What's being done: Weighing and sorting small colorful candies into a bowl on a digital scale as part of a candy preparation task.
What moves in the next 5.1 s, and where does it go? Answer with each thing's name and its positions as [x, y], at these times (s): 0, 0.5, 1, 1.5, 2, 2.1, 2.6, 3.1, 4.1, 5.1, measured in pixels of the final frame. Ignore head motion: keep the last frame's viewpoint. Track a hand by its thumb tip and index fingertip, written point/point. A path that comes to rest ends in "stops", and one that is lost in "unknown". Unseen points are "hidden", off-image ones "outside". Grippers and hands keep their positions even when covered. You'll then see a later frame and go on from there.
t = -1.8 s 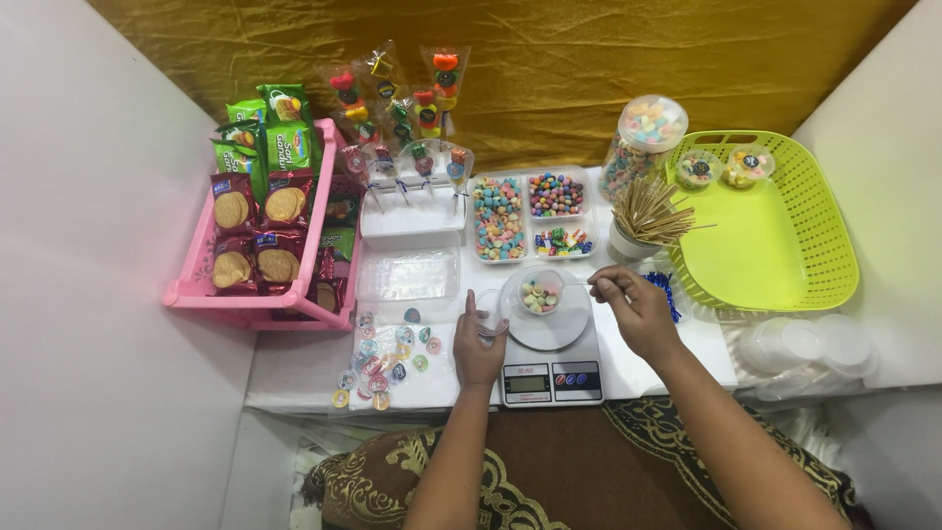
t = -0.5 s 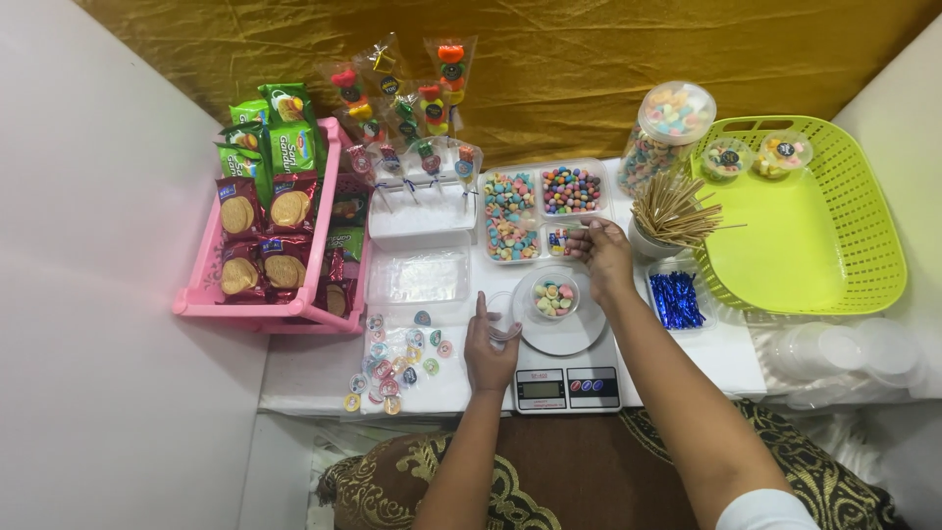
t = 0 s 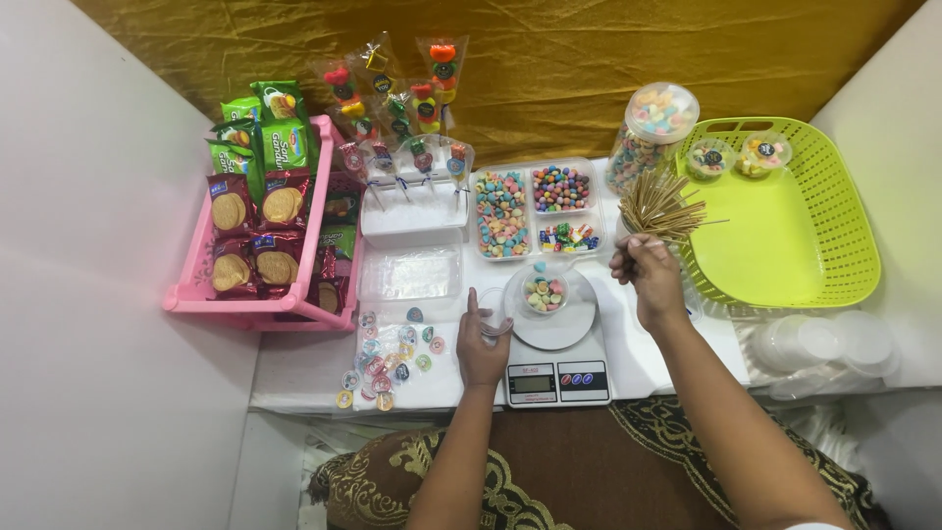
round clear plastic lid: [493, 311] [493, 309] [493, 310] [486, 307] [480, 303] [477, 300] [477, 300] [478, 299] [492, 299] [487, 286]
small clear plastic spoon: [580, 259] [581, 258] [539, 214] [541, 218] [547, 221] [551, 225] [590, 266] [589, 278] [523, 234] [542, 217]
left hand: [511, 320]/[472, 289] [510, 320]/[471, 289] [506, 324]/[474, 289] [497, 326]/[467, 282] [492, 309]/[454, 283] [490, 306]/[450, 281] [486, 307]/[454, 277] [488, 303]/[454, 281] [519, 307]/[481, 285] [520, 304]/[497, 274]
right hand: [634, 240]/[622, 244] [614, 248]/[602, 252] [560, 215]/[552, 215] [569, 216]/[557, 216] [581, 217]/[570, 216] [590, 220]/[578, 219] [634, 259]/[622, 261] [623, 279]/[612, 278] [543, 235]/[532, 233] [569, 213]/[555, 211]

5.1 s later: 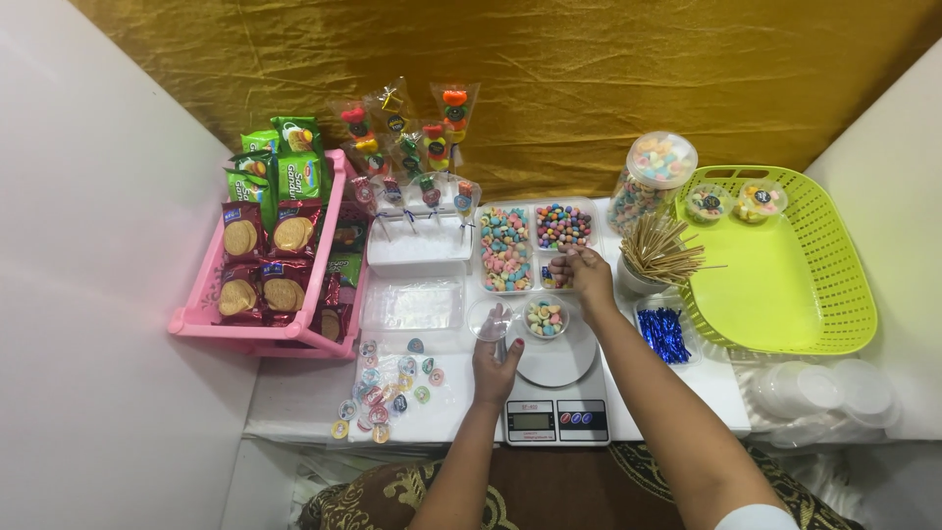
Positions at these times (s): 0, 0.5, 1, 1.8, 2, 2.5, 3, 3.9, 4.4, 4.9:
small clear plastic spoon: [548, 255] [545, 255] [532, 255] [574, 269] [590, 292] [578, 316] [541, 254] [544, 255] [529, 254] [543, 259]
right hand: [573, 252]/[560, 250] [577, 250]/[564, 249] [548, 250]/[539, 248] [612, 263]/[596, 262] [635, 282]/[619, 284] [608, 310]/[595, 314] [563, 253]/[554, 251] [580, 250]/[567, 248] [543, 252]/[534, 252] [573, 254]/[560, 252]

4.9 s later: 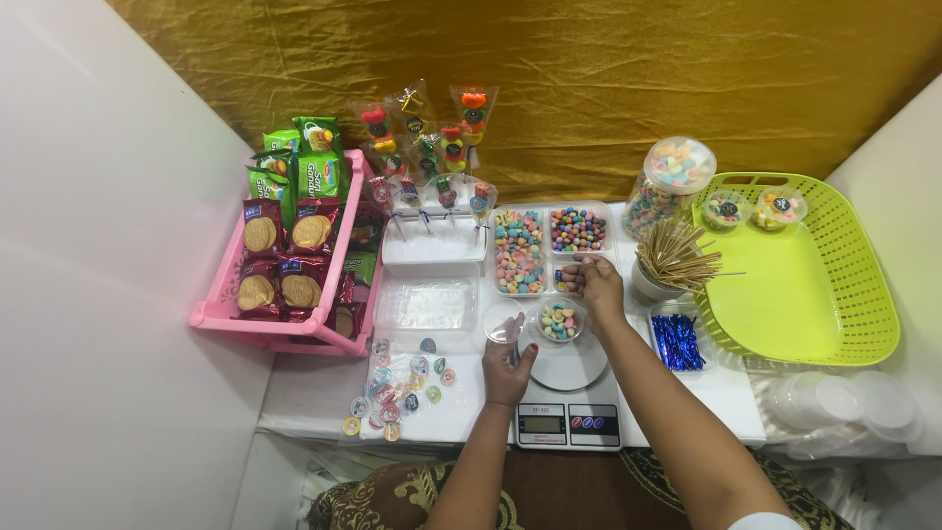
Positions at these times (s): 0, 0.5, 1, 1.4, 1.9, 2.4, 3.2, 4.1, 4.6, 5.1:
small clear plastic spoon: [559, 264] [568, 265] [612, 299] [604, 324] [591, 327] [588, 281] [559, 261] [590, 312] [566, 269] [582, 285]
right hand: [590, 259]/[577, 258] [609, 263]/[596, 259] [666, 296]/[647, 296] [628, 326]/[621, 327] [612, 324]/[600, 327] [619, 277]/[604, 278] [587, 256]/[574, 255] [619, 307]/[607, 309] [591, 272]/[582, 263] [593, 300]/[589, 287]

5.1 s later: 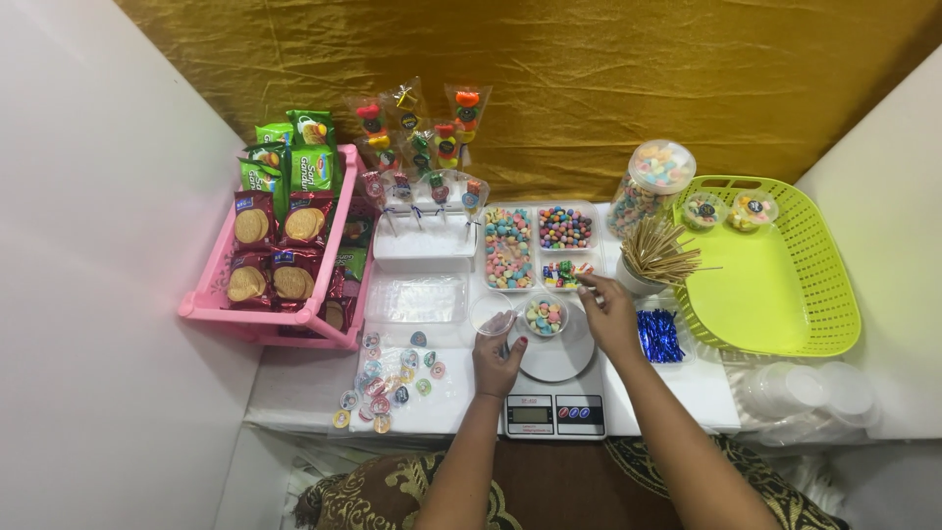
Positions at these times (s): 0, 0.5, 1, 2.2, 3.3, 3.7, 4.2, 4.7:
small clear plastic cup of pastel candies: [545, 317] [553, 325] [564, 346] stops
round clear plastic lid: [493, 315] [499, 338] [561, 347] [565, 346] stops
left hand: [527, 338]/[516, 315] [520, 350]/[499, 320] [551, 362]/[550, 328] [565, 367]/[559, 332] [569, 366]/[555, 320] stops
right hand: [579, 289]/[575, 277] [574, 329]/[575, 316] [584, 348]/[582, 338] [581, 342]/[579, 337] [584, 335]/[580, 328] stops

